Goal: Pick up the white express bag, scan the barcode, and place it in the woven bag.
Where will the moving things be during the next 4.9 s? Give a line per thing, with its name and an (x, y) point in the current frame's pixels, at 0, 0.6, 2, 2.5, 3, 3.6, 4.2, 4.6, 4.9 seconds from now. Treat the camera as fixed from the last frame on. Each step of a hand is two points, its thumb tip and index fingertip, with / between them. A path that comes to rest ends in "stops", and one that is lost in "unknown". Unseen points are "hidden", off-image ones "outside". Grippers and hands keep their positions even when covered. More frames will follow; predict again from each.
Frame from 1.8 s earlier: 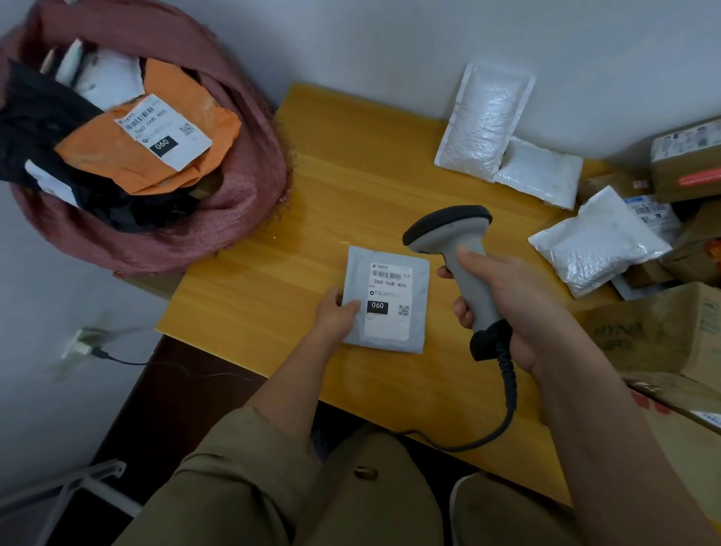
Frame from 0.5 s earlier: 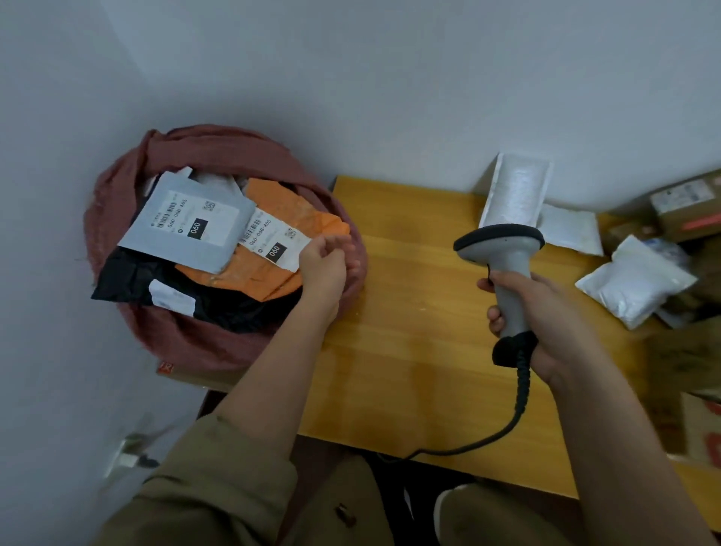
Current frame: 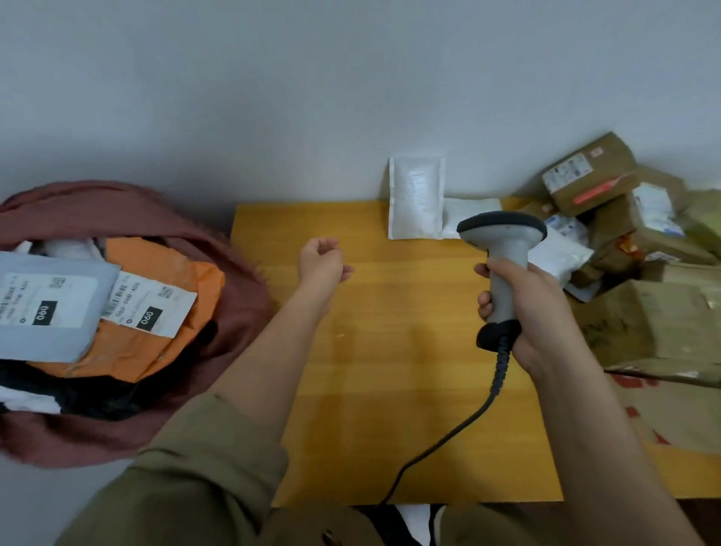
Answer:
gray handheld barcode scanner: (505, 265) (544, 215) (491, 326) (471, 316) (460, 319) (472, 310) (482, 307) (485, 311) (433, 299)
white express bag: (416, 198) (418, 204) (394, 334) (393, 340) (390, 324) (388, 325) (382, 323) (379, 322) (354, 301)
left hand: (333, 251)/(336, 244) (426, 218)/(385, 215) (417, 327)/(401, 302) (420, 349)/(419, 316) (396, 343)/(351, 350) (399, 350)/(360, 352) (397, 348)/(367, 352) (391, 351)/(367, 352) (348, 348)/(330, 336)
right hand: (482, 261)/(485, 261) (530, 214)/(525, 218) (471, 326)/(472, 327) (455, 317)/(452, 317) (454, 303)/(442, 318) (468, 291)/(449, 313) (478, 284)/(459, 302) (481, 288)/(462, 305) (438, 276)/(406, 284)

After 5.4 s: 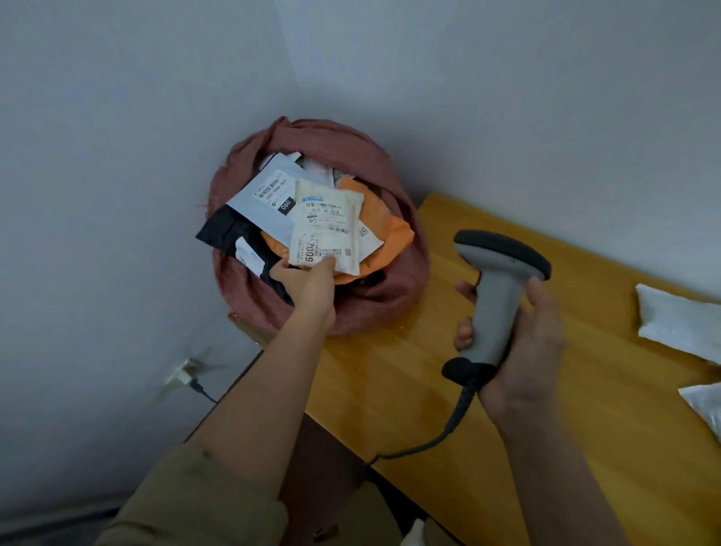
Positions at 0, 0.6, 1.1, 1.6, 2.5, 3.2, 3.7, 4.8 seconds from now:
gray handheld barcode scanner: (497, 295) (659, 355) outside outside outside outside outside outside
white express bag: (326, 227) (342, 217) stops
white express bag: (680, 322) (680, 322) (680, 322) (678, 340) (599, 481) (573, 474) (539, 472) (533, 468)
left hand: (333, 258)/(293, 258) (443, 266)/(448, 236) (644, 378)/(627, 361) (651, 357)/(645, 352) (574, 484)/(576, 466) (539, 500)/(595, 488) (551, 493)/(482, 472) (549, 490)/(520, 479)
right hand: (524, 277)/(475, 268) (694, 346)/(636, 321) outside outside outside outside outside/(697, 536) outside

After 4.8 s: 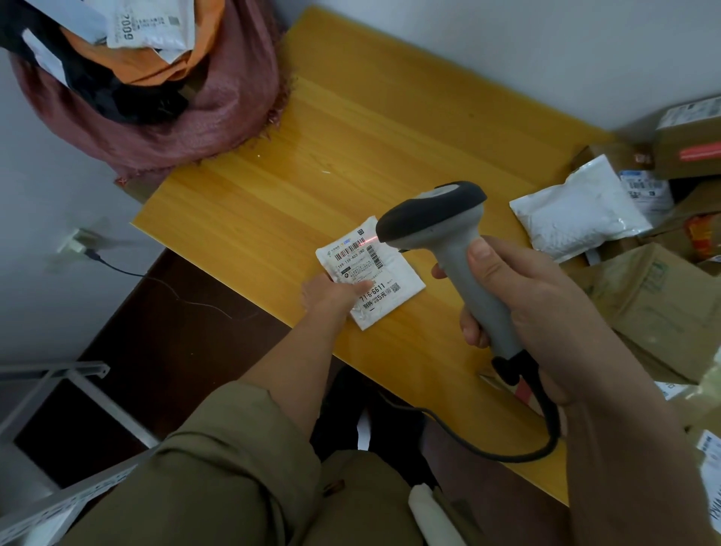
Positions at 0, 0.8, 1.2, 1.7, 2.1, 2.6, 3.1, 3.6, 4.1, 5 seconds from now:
gray handheld barcode scanner: (462, 261) (444, 260) (313, 174) (180, 55) (200, 54) (481, 142) outside outside (618, 229) (475, 210)
white express bag: (370, 272) (335, 249) (305, 200) outside outside stops
white express bag: (579, 211) (579, 211) (579, 211) (579, 211) (579, 211) (579, 211) (585, 207) (511, 226) (451, 230) (395, 253)
left hand: (374, 283)/(355, 281) (329, 264)/(310, 259) (274, 202)/(264, 200) outside (82, 20)/(66, 7) (329, 75)/(340, 71) (550, 258)/(585, 226) (486, 284)/(499, 245) (424, 246)/(417, 237) (420, 262)/(416, 217)
right hand: (465, 235)/(431, 273) (456, 214)/(398, 274) (298, 105)/(274, 173) (152, 26)/(157, 50) (174, 26)/(178, 44) (443, 121)/(456, 120) outside outside (588, 213)/(593, 205) (453, 202)/(455, 201)

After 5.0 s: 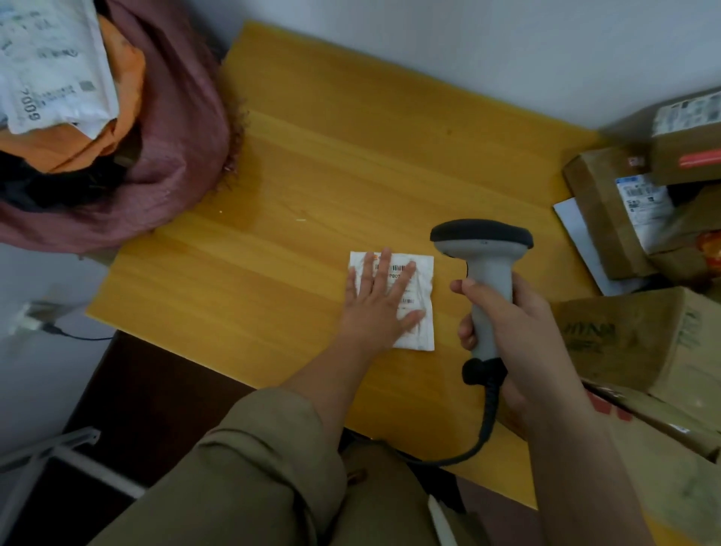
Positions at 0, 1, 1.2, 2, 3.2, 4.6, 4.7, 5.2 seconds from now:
gray handheld barcode scanner: (488, 284) (509, 335) (523, 345) (552, 382) (310, 309) (265, 176) (249, 151) outside
white express bag: (392, 299) (388, 296) (388, 294) (389, 290) (211, 185) (79, 98) (77, 98) outside
left hand: (421, 308)/(409, 259) (396, 342)/(343, 310) (392, 335)/(349, 318) (402, 336)/(390, 334) (193, 250)/(188, 239) (97, 139)/(76, 159) (81, 135)/(77, 145) outside
right hand: (461, 276)/(463, 273) (504, 303)/(477, 319) (515, 311)/(489, 331) (543, 351)/(508, 377) (244, 299)/(237, 266) (217, 170)/(232, 156) (196, 147)/(215, 128) outside

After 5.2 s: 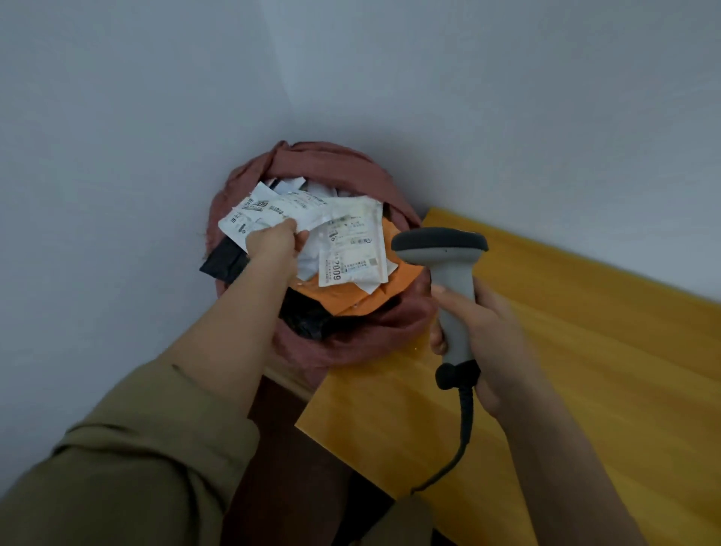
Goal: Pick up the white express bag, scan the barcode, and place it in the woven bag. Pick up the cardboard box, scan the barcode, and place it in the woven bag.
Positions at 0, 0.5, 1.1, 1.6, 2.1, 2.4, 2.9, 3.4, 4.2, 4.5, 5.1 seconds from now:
gray handheld barcode scanner: (449, 290) (424, 283) outside outside outside outside outside outside outside outside outside
white express bag: (299, 212) (328, 194) (308, 185) stops
small brown cardboard box: outside outside outside outside outside (692, 455) (644, 444) (649, 448) (647, 447) (640, 452) (630, 453)
left hand: (294, 226)/(285, 225) (283, 195)/(280, 206) (531, 263)/(533, 276) outside outside (640, 512)/(619, 375) (608, 492)/(594, 378) (649, 474)/(613, 481) (671, 484)/(603, 417) (660, 481)/(564, 396) (653, 474)/(557, 433)
right hand: (428, 287)/(424, 282) (403, 278)/(402, 274) outside/(719, 395) outside outside outside outside outside outside outside outside

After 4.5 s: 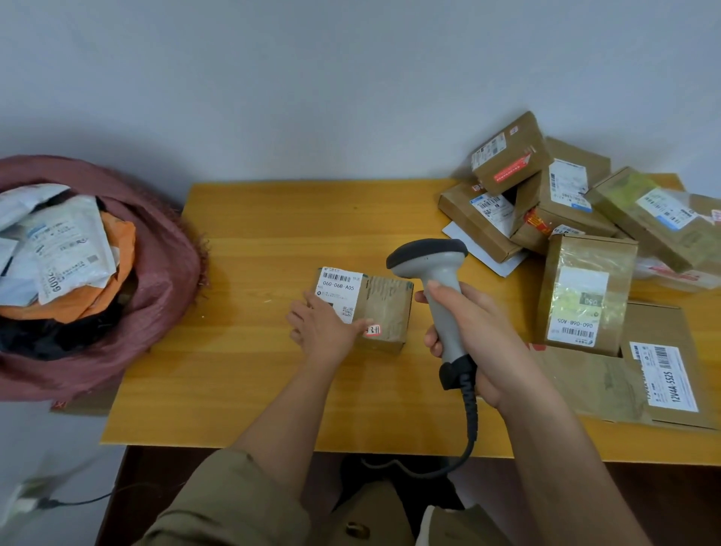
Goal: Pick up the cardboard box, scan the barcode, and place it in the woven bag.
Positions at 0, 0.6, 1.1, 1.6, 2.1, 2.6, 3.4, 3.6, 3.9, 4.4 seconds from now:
gray handheld barcode scanner: (440, 295) (428, 294) (421, 301) (406, 309) (406, 311) (334, 259) (174, 275) (175, 274) (172, 261) (170, 238)
small brown cardboard box: (363, 306) (359, 312) (350, 316) (336, 321) (319, 297) (103, 211) outside outside outside outside
left hand: (372, 318)/(303, 293) (368, 316)/(317, 323) (365, 317)/(315, 331) (352, 324)/(340, 328) (344, 328)/(324, 329) (242, 235)/(229, 225) outside outside (27, 231)/(31, 199) (44, 228)/(43, 198)
right hand: (423, 279)/(413, 291) (416, 274)/(400, 290) (410, 278)/(393, 296) (374, 305)/(376, 307) (385, 317)/(395, 308) (310, 267)/(322, 253) (142, 279)/(164, 264) (141, 278)/(161, 271) (151, 256)/(147, 258) (132, 244)/(152, 239)

